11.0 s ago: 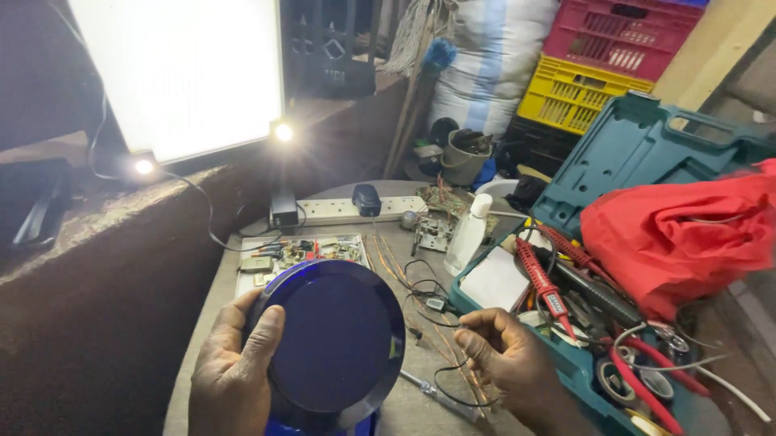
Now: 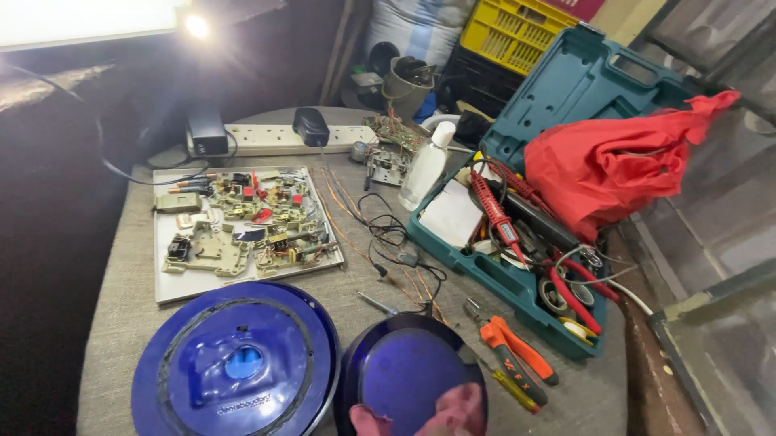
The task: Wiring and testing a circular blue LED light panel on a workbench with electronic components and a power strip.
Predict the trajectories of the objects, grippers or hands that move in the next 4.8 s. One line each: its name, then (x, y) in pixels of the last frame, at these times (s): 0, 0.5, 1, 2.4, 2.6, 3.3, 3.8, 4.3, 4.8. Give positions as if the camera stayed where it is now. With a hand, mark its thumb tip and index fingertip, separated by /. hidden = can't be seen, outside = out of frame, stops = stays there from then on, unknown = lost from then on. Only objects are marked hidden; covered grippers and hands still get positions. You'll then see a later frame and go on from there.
dark blue circular LED panel: (412, 381) (412, 381) (412, 381) (412, 381) (412, 381) (412, 381) (412, 381) (409, 371) (407, 360)
blue round base with light blue center: (239, 363) (239, 363) hidden (240, 331) (350, 325) (588, 271) (548, 208) (537, 214) (537, 214)
pink cloth: (439, 417) (452, 378) (431, 375) (460, 341) stops
right hand: (448, 374)/(430, 379) (447, 397)/(475, 386) (458, 392)/(447, 374) (310, 317)/(306, 267) (425, 287)/(407, 243) (632, 271)/(612, 250) (568, 194)/(582, 193) (533, 285)/(529, 262) (463, 384)/(461, 336)

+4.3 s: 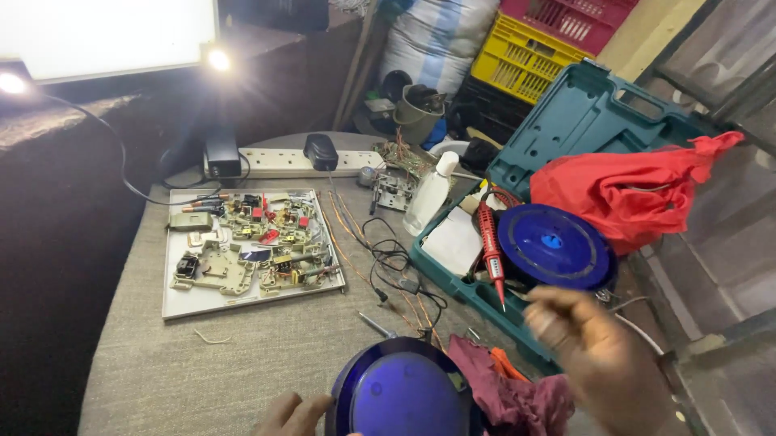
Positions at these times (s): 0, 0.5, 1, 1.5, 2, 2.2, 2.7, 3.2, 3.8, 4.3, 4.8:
dark blue circular LED panel: (434, 397) (416, 410) (274, 377) (274, 340) (227, 355) (198, 377) (202, 416) outside outside outside outside
black power cable with inline switch: (406, 283) (406, 283) (401, 283) (411, 288) (390, 274) (370, 294) (364, 310) (366, 309) (371, 304) (376, 301) (383, 257)
right hand: (541, 326)/(539, 302) (467, 426)/(467, 374) (421, 343)/(422, 330) (435, 337)/(434, 318) (430, 351)/(431, 315) (370, 400)/(379, 377) (346, 429)/(355, 415) (346, 418)/(342, 405) (357, 411)/(347, 412) (352, 409)/(356, 406) (365, 378)/(380, 351)

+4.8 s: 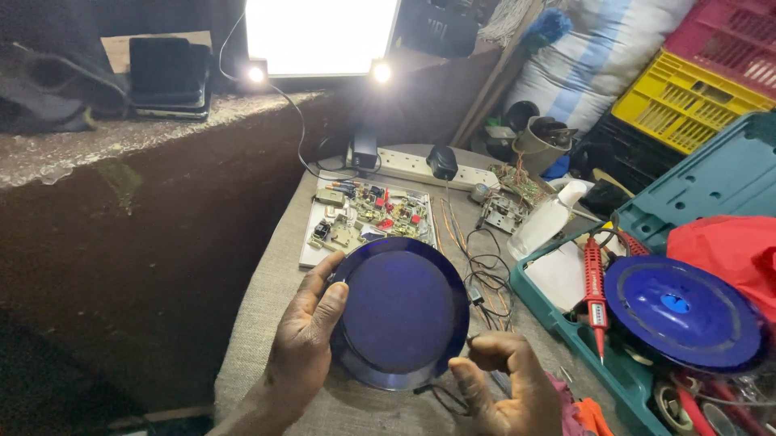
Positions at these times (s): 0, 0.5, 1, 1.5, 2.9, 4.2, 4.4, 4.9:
dark blue circular LED panel: (398, 311) (436, 324) (439, 333) (441, 335) (439, 336) (383, 272) (389, 280) (382, 279)
left hand: (339, 286)/(345, 253) (375, 275)/(406, 266) (368, 273)/(432, 277) (372, 280)/(441, 279) (374, 283)/(442, 287) (327, 249)/(354, 238) stops
right hand: (454, 361)/(472, 345) (505, 337)/(496, 311) (508, 342)/(493, 314) (511, 342)/(495, 309) (504, 342)/(488, 310) (566, 340)/(549, 323) (535, 349)/(527, 336) (503, 344)/(500, 331)

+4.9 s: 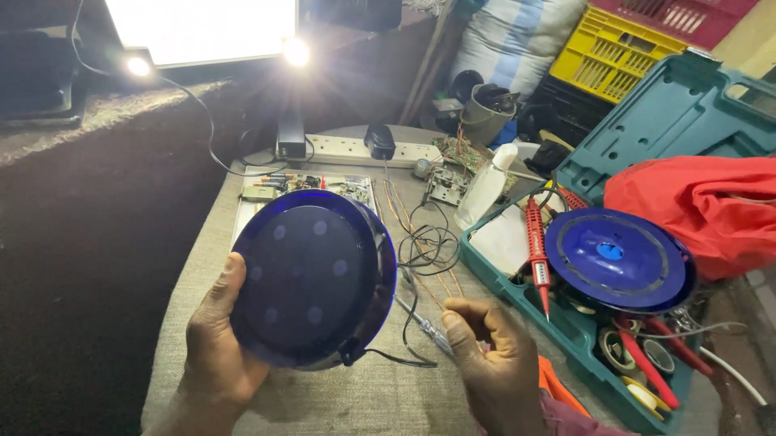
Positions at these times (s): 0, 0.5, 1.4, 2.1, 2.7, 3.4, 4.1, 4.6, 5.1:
dark blue circular LED panel: (309, 277) (307, 273) (306, 277) (312, 283) (326, 291) (324, 288) (312, 277) (313, 279) (317, 285)
black power cable with inline switch: (424, 257) (418, 255) (456, 248) (451, 255) (445, 254) (422, 257) (404, 284) (400, 250) (392, 258)
left hand: (233, 257)/(272, 243) (232, 252)/(271, 239) (230, 256)/(265, 244) (236, 250)/(272, 237) (251, 262)/(283, 253) (249, 261)/(280, 254) (235, 257)/(260, 246) (243, 259)/(265, 253) (250, 259)/(269, 251)
right hand: (449, 322)/(445, 309) (418, 284)/(408, 269) (469, 257)/(448, 244) (466, 253)/(452, 245) (443, 264)/(435, 256) (436, 296)/(425, 292) (470, 314)/(467, 312) (374, 356)/(385, 341) (370, 349)/(381, 343)

